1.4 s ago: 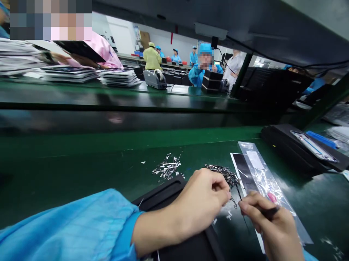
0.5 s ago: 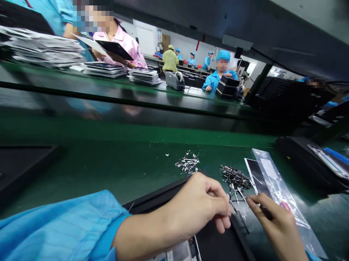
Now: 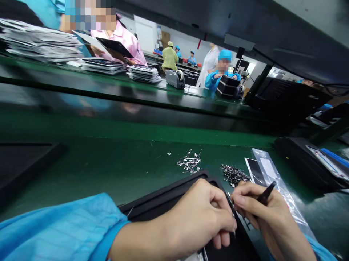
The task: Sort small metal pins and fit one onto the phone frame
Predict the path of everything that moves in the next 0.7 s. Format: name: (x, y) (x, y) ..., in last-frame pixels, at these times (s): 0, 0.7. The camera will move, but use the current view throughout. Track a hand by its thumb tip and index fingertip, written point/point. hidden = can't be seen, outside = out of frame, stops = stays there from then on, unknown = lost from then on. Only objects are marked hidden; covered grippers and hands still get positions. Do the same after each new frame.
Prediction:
small metal pin: (233, 208) (220, 207)
left hand: (238, 225)/(233, 230) (221, 217)/(217, 227)
right hand: (233, 196)/(232, 206) (224, 198)/(223, 210)

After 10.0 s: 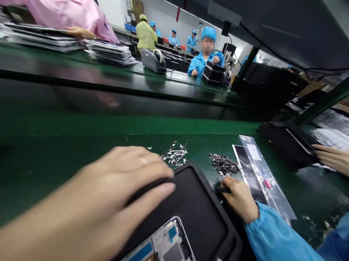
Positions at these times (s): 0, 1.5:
black tweezers: (222, 189) (260, 196)
left hand: (164, 186)/(166, 179) (223, 172)/(226, 177)
right hand: (224, 190)/(222, 191) (236, 191)/(236, 203)

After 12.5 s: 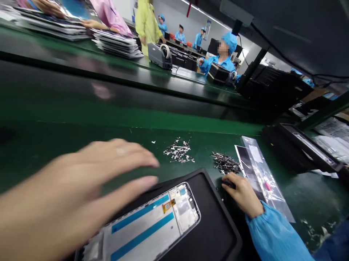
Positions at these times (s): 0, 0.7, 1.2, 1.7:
black tweezers: (229, 184) (257, 179) (258, 182) (264, 194)
small metal pin: hidden (235, 177) (233, 175) (229, 188)
right hand: (222, 183)/(222, 184) (236, 174)/(237, 178) (238, 174)/(234, 175) (235, 186)/(233, 198)

